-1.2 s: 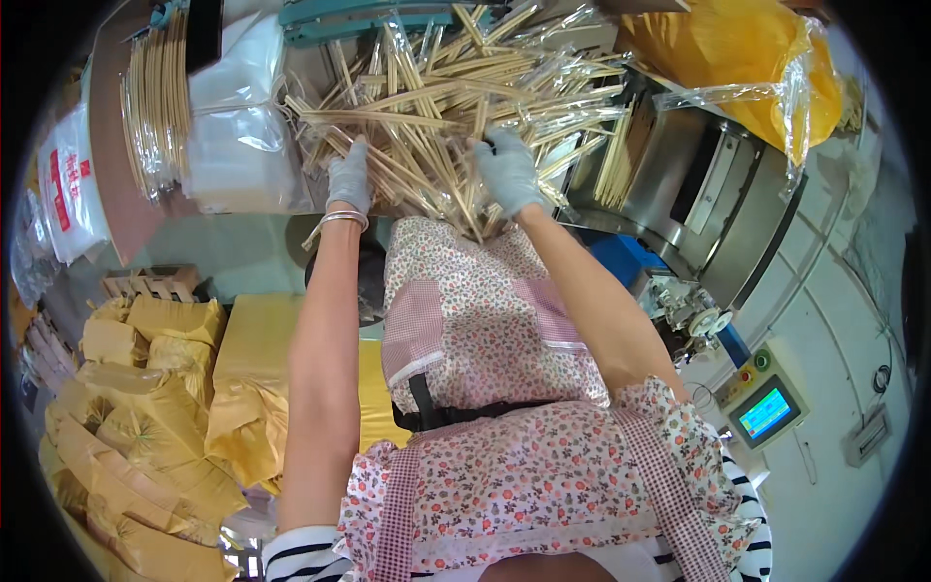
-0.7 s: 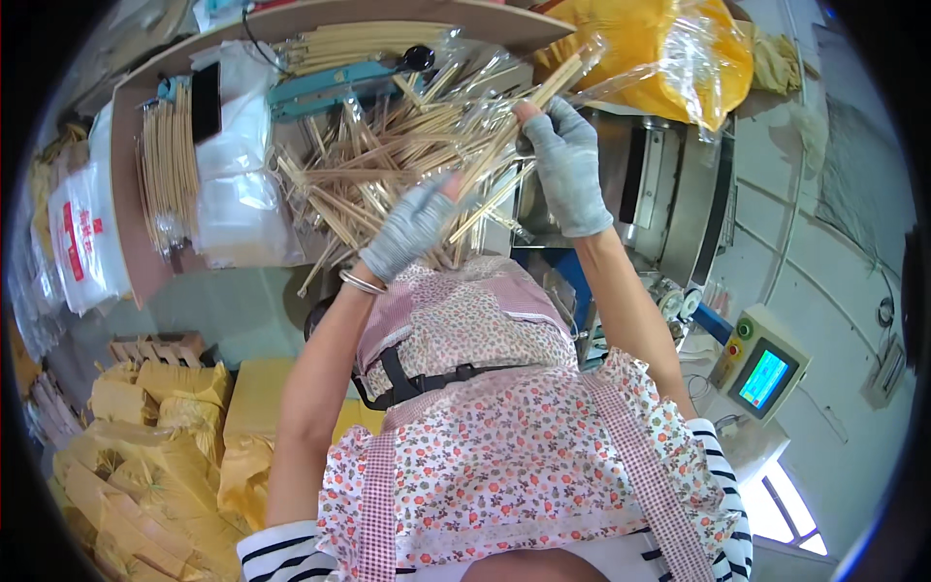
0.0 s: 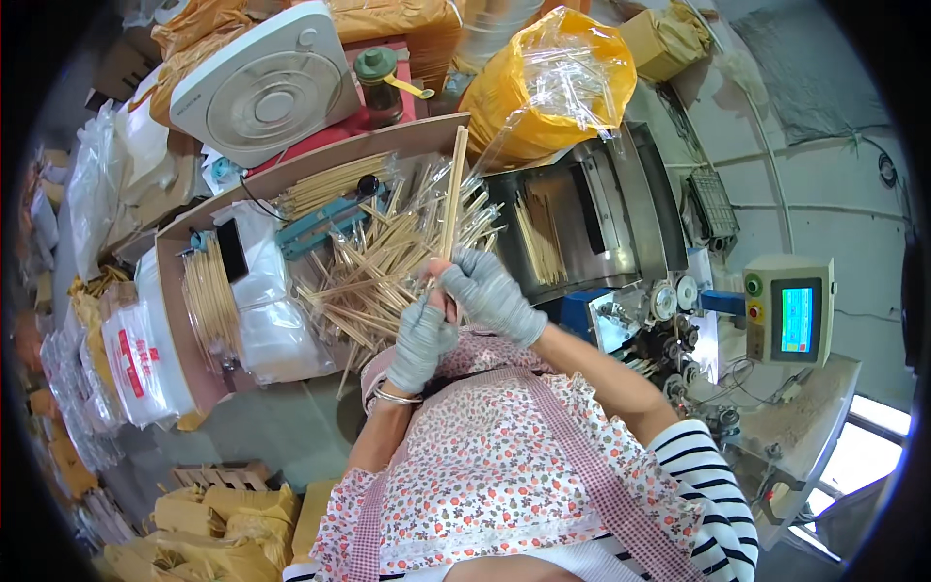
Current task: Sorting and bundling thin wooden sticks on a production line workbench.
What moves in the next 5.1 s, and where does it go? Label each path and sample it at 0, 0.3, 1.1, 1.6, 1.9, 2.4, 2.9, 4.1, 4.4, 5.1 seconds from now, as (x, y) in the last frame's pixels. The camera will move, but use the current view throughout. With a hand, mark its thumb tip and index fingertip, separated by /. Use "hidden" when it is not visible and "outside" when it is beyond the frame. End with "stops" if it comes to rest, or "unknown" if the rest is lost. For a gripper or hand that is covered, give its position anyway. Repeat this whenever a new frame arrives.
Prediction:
pair of wooden chopsticks: (454, 204) (450, 224) (601, 219) (556, 290) (553, 265) (569, 237) (524, 246) (517, 228) (544, 223) hidden
pair of wooden chopsticks: (449, 218) (479, 296) (481, 322) (502, 323) (477, 281) (509, 239) (511, 210) (515, 221) (539, 223) hidden
clear plastic chopstick wrapper: (449, 240) (443, 277) (492, 331) (512, 354) (507, 332) (527, 297) (545, 340) hidden hidden hidden
left hand: (435, 293)/(449, 312) (425, 310)/(427, 344) (419, 345)/(429, 342) (447, 352)/(436, 350) (448, 304)/(459, 315) (440, 279)/(458, 292) (455, 290)/(462, 302) (591, 47)/(581, 44) (493, 84)/(485, 73) (434, 302)/(432, 305)
right hand: (440, 260)/(429, 269) (470, 175)/(449, 174) (631, 119)/(621, 115) (556, 233)/(522, 260) (544, 200)/(528, 213) (572, 171)/(570, 176) (493, 234)/(488, 232) (530, 248)/(522, 241) (537, 231)/(543, 232) (480, 265)/(479, 270)

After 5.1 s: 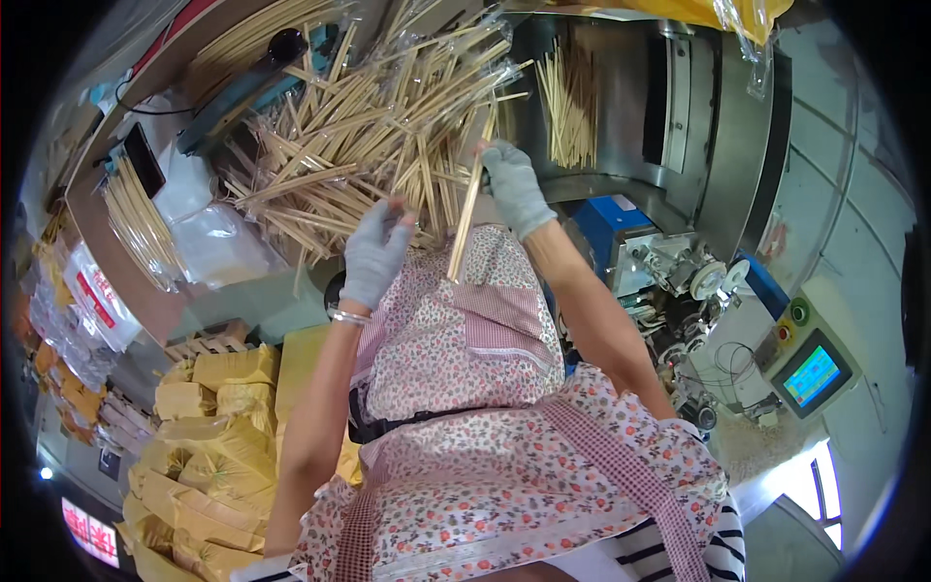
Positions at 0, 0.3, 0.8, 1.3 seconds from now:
plastic-wrapped pair of chopsticks: (470, 201) (466, 196) (482, 189) (530, 208)
left hand: (403, 212)/(402, 207) (461, 230)/(481, 240) (491, 178)/(500, 189) (509, 139)/(530, 148)
right hand: (481, 147)/(478, 153) (475, 142)/(474, 150) (481, 153)/(482, 152) (547, 277)/(549, 266)

